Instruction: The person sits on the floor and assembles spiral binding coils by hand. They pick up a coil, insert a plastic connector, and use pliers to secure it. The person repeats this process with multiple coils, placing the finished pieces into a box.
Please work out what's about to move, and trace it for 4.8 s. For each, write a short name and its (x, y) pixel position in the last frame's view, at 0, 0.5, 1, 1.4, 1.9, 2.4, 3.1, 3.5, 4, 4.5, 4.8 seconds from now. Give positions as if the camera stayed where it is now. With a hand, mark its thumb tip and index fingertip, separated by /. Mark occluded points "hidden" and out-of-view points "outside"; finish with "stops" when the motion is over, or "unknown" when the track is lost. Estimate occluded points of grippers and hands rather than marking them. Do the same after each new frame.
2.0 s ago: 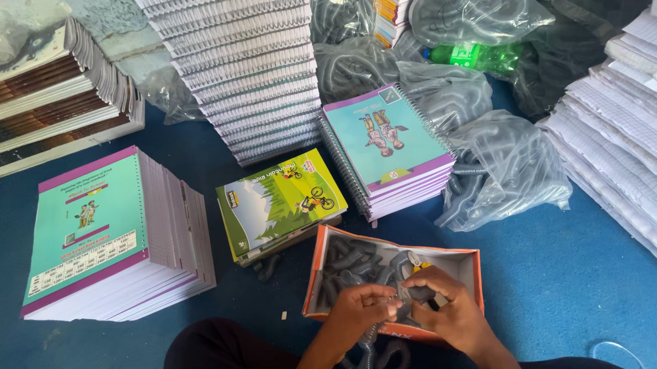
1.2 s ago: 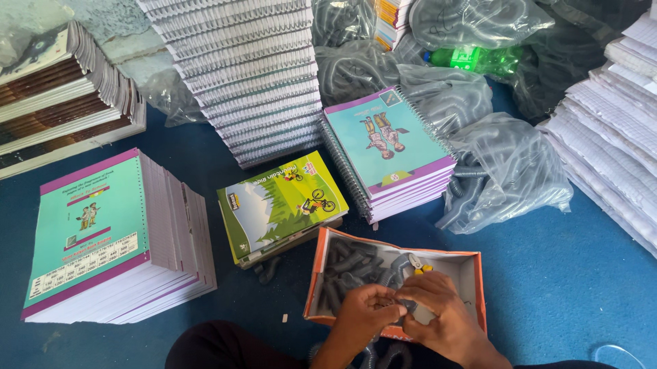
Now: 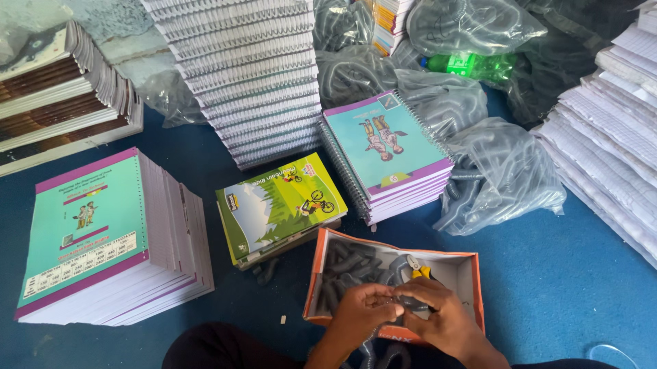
long grey spiral binding coil: (370, 343) (362, 337) (361, 348) (360, 345) (361, 346) (361, 350) (364, 348) (364, 349) (365, 348) (354, 338) (351, 337)
left hand: (398, 308)/(399, 296) (384, 300)/(388, 294) (387, 306)/(387, 300) (391, 312)/(393, 301) (382, 309)/(386, 294) (390, 317)/(393, 302) (384, 311)/(391, 300) (389, 316)/(392, 302) (390, 312)/(394, 308) (366, 289)/(368, 284) (361, 282)/(364, 279)
right hand: (403, 318)/(393, 291) (402, 309)/(397, 288) (394, 324)/(383, 297) (397, 320)/(391, 297) (397, 322)/(389, 294) (392, 324)/(389, 306) (400, 322)/(393, 302) (397, 327)/(386, 307) (400, 313)/(400, 282) (420, 292)/(428, 282) (419, 304)/(429, 291)

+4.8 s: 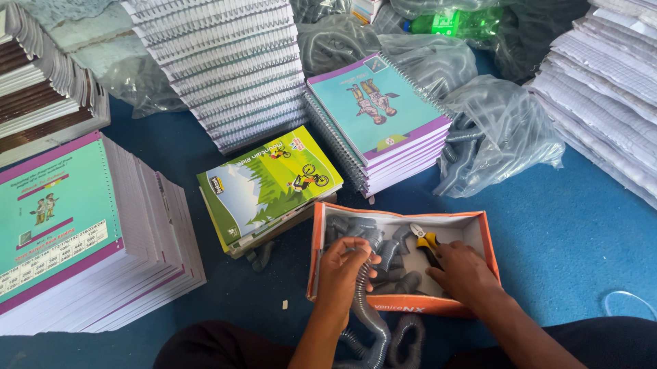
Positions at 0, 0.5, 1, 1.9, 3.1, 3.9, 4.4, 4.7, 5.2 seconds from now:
long grey spiral binding coil: (363, 307) (363, 308) (365, 309) (368, 308) (371, 307) (395, 313) (382, 320) stops
yellow and black pliers: (429, 245) (433, 251) (419, 259) (411, 269) (436, 248) (428, 236) stops
left hand: (368, 248)/(371, 246) (366, 247)/(367, 245) (367, 246)/(369, 244) (374, 251)/(375, 245) (341, 235)/(372, 229) (423, 290)/(400, 245) (403, 265)/(401, 252) (399, 264)/(398, 256) (395, 259)/(399, 250)
right hand: (429, 270)/(438, 256) (431, 258)/(442, 254) (420, 272)/(416, 250) (413, 280)/(418, 267) (425, 257)/(426, 232) (421, 250)/(411, 251) (416, 266)/(404, 261) (425, 249)/(414, 253) (422, 256)/(416, 251)

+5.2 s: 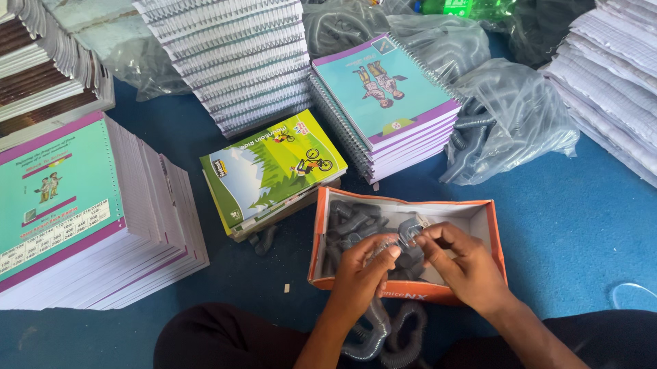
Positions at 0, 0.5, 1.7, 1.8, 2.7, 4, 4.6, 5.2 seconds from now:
left hand: (395, 250)/(399, 241) (390, 254)/(401, 242) (398, 256)/(403, 250) (394, 256)/(402, 248) (404, 259)/(404, 252) (395, 260)/(401, 249) (405, 259)/(404, 253) (399, 259)/(401, 253)
right hand: (423, 247)/(417, 242) (421, 244)/(416, 243) (419, 263)/(415, 241) (419, 264)/(415, 239) (418, 263)/(413, 240) (417, 260)/(411, 239) (409, 273)/(401, 249) (417, 266)/(409, 242)

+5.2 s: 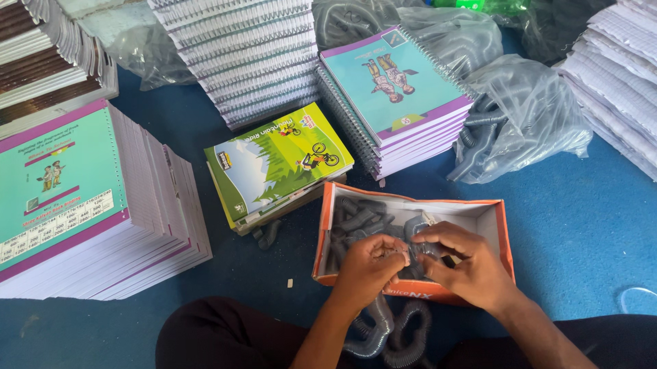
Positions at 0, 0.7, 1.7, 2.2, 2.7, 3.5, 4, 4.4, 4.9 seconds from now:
right hand: (424, 264)/(415, 241) (423, 263)/(419, 241) (424, 262)/(419, 242) (420, 266)/(409, 238) (416, 266)/(409, 243) (416, 262)/(402, 237) (418, 262)/(413, 243) (428, 259)/(422, 238) (418, 268)/(410, 243)

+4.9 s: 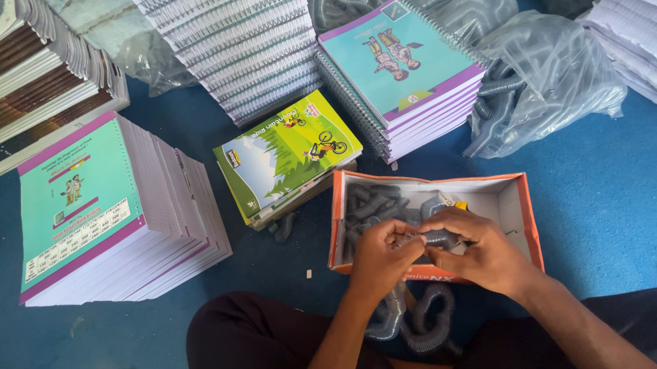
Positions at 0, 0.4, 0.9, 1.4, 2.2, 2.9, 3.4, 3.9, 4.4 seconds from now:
long grey spiral binding coil: (394, 295) (388, 287) (384, 291) (392, 293) (394, 286) stops
left hand: (425, 241)/(421, 238) (413, 236)/(418, 225) (413, 243)/(419, 234) (416, 245)/(419, 239) (414, 238)/(413, 219) (420, 239)/(417, 219) (419, 237)/(410, 212) (415, 235)/(416, 220) (421, 239)/(419, 226)
right hand: (429, 257)/(419, 231) (445, 236)/(437, 215) (440, 243)/(430, 222) (427, 262)/(411, 231) (435, 248)/(424, 222) (441, 242)/(434, 220) (432, 250)/(418, 220) (440, 240)/(432, 220) (429, 252)/(422, 233)

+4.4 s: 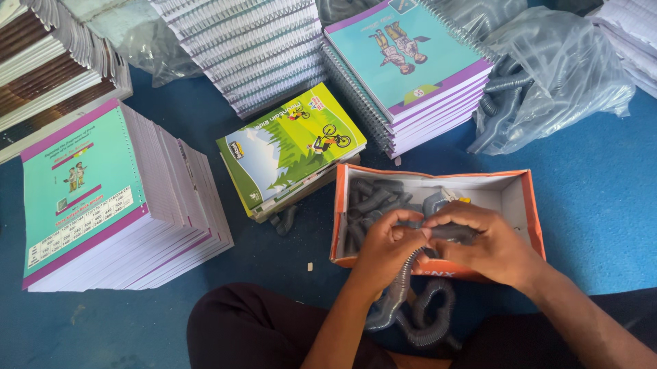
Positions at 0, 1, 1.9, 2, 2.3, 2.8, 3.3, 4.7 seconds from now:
long grey spiral binding coil: (401, 279) (384, 274) (384, 274) (383, 274) (384, 272) (385, 273) (384, 273) (399, 270)
yellow and black pliers: (463, 202) (458, 212) (459, 213) (451, 219) (437, 227) (435, 233) (442, 224) (470, 234)
left hand: (425, 235)/(423, 222) (394, 214)/(395, 213) (391, 211)/(392, 210) (388, 210)/(390, 208) (389, 210)/(390, 210) (395, 214)/(396, 211) (390, 211)/(392, 216) (378, 202)/(398, 189)
right hand: (434, 248)/(426, 229) (456, 236)/(471, 224) (459, 223)/(471, 216) (453, 230)/(455, 216) (449, 242)/(445, 215) (442, 246)/(442, 223) (445, 235)/(456, 222) (422, 270)/(407, 243)

